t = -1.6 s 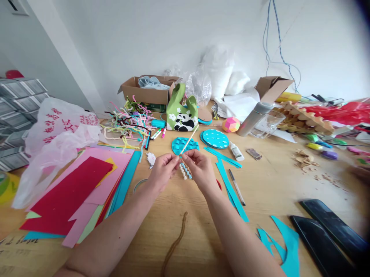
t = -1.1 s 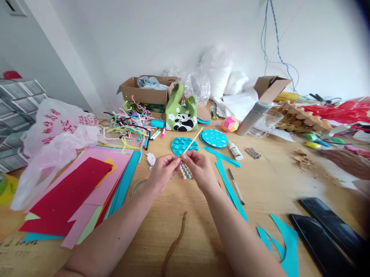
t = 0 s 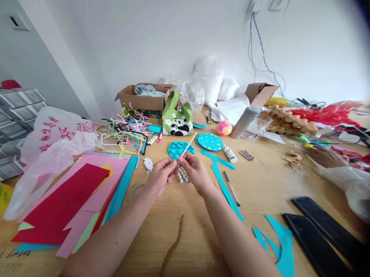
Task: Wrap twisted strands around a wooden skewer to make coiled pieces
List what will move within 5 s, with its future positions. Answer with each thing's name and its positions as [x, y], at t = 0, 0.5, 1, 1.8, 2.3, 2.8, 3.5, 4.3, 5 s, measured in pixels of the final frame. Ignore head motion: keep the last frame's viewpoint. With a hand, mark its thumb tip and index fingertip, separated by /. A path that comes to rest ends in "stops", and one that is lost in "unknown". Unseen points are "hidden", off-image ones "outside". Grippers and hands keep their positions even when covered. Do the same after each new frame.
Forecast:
wooden skewer: [183, 155] [183, 156] [186, 157] [187, 157] [191, 160] [191, 160] [188, 160] [163, 214] [163, 214]
coiled brown strand: [174, 168] [173, 169] [176, 168] [172, 178] [175, 180] [174, 179] [177, 173] [161, 162] [171, 154]
left hand: [180, 161]/[178, 167] [182, 163]/[177, 168] [183, 166]/[178, 172] [183, 169]/[183, 169] [187, 173]/[185, 175] [185, 166]/[184, 170] [184, 166]/[182, 174] [166, 154]/[165, 150] [175, 158]/[174, 159]
right hand: [177, 158]/[180, 164] [179, 157]/[178, 164] [175, 159]/[180, 166] [181, 156]/[183, 165] [188, 151]/[185, 159] [188, 151]/[183, 158] [186, 152]/[184, 162] [169, 169]/[171, 179] [171, 162]/[171, 169]

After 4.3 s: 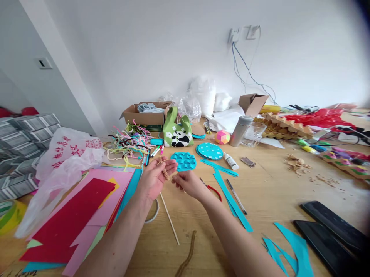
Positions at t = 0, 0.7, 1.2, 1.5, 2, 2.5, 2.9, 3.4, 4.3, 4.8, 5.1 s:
coiled brown strand: [164, 171] [172, 163] [183, 172] [185, 172] [187, 172] [188, 171] [191, 168] [191, 168] [186, 166] stops
left hand: [168, 163]/[167, 159] [176, 166]/[175, 168] [181, 170]/[186, 174] [186, 176]/[187, 174] [188, 178]/[188, 176] [188, 178]/[188, 177] [190, 180]/[189, 179] [192, 181]/[189, 180] [188, 177]/[186, 176] stops
right hand: [172, 178]/[174, 188] [173, 170]/[174, 177] [184, 165]/[182, 166] [188, 161]/[185, 161] [190, 159]/[188, 163] [192, 158]/[189, 161] [195, 157]/[196, 163] [195, 156]/[196, 164] [189, 161]/[187, 168] [185, 165]/[187, 170] [184, 165]/[188, 171]

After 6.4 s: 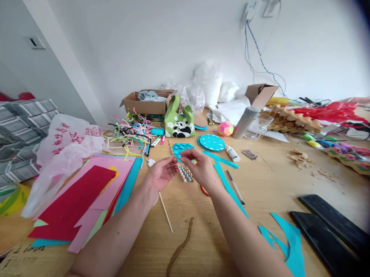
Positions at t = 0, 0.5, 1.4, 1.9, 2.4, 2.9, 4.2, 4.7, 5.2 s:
coiled brown strand: [172, 152] [173, 153] [173, 148] [183, 151] [189, 156] [190, 156] [185, 161] [186, 163] [177, 166]
left hand: [173, 158]/[174, 158] [173, 159]/[172, 160] [179, 159]/[178, 161] [182, 162]/[181, 164] [185, 165]/[184, 162] [178, 157]/[185, 163] [185, 166]/[184, 164] [187, 169]/[186, 165] [177, 162]/[174, 161]
right hand: [180, 157]/[180, 156] [178, 162]/[175, 165] [179, 161]/[178, 163] [187, 152]/[185, 147] [194, 148]/[193, 150] [195, 148]/[193, 150] [188, 151]/[187, 158] [183, 156]/[186, 162] [178, 171]/[179, 173]

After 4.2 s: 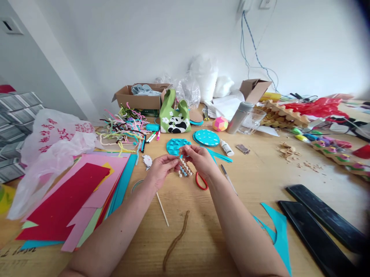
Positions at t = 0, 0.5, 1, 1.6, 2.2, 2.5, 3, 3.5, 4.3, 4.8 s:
coiled brown strand: [180, 157] [181, 158] [172, 162] [170, 166] [171, 169] stops
long brown twisted strand: [178, 238] [178, 238] [178, 238] [178, 238] [178, 238] [178, 238] [178, 238] [179, 232] [169, 159] [166, 154]
left hand: [180, 161]/[179, 159] [183, 164]/[182, 160] [173, 158]/[170, 157] [160, 151]/[155, 149] [156, 148]/[152, 144] [152, 146]/[149, 141] [149, 144]/[146, 139] [149, 143]/[147, 138] [152, 143]/[150, 143] [146, 140]/[143, 143]
right hand: [184, 146]/[182, 153] [179, 152]/[182, 158] [174, 167]/[175, 169] [175, 173]/[176, 172] [187, 193]/[183, 190] [176, 205]/[177, 199] [185, 204]/[179, 199] [197, 219]/[195, 221] [168, 163]/[173, 164] [172, 159]/[169, 155]

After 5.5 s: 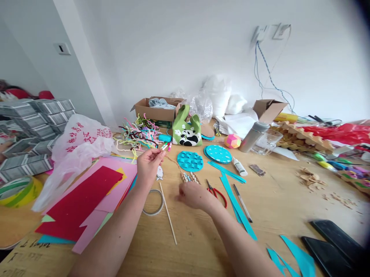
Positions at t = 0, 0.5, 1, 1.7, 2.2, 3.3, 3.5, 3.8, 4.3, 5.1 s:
wooden skewer: [168, 212] [169, 205] [179, 176] [172, 168] [175, 164] [187, 173] [183, 170] [182, 170] [182, 171] [180, 169]
long brown twisted strand: [175, 163] [174, 164] [186, 182] [205, 168] [189, 182] [193, 183] [191, 175] [195, 177] stops
left hand: [166, 152]/[164, 152] [164, 150]/[161, 150] [179, 162]/[178, 163] [163, 148]/[165, 153] [170, 154]/[169, 148] [184, 176]/[189, 169] [183, 174]/[187, 167] [184, 174]/[187, 166] [184, 173]/[187, 166] [183, 168]/[188, 162]
right hand: [177, 197]/[181, 194] [176, 212]/[178, 214] [178, 185]/[182, 185] [195, 160]/[192, 169] [181, 173]/[186, 186] [185, 177]/[187, 190] [189, 168]/[187, 175] [187, 167]/[190, 173] [185, 169]/[187, 172] [188, 167]/[188, 169]

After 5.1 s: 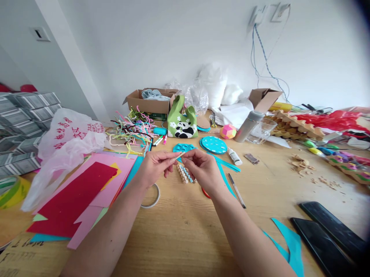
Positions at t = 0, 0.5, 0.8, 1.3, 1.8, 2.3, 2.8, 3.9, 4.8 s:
wooden skewer: [172, 160] [171, 160] [170, 160] [170, 161] [170, 162] [169, 162] [154, 171] [168, 165] [171, 164]
long brown twisted strand: [188, 168] [195, 177] [194, 175] [184, 160] [182, 159] [180, 159] [181, 158] [182, 158] [184, 157]

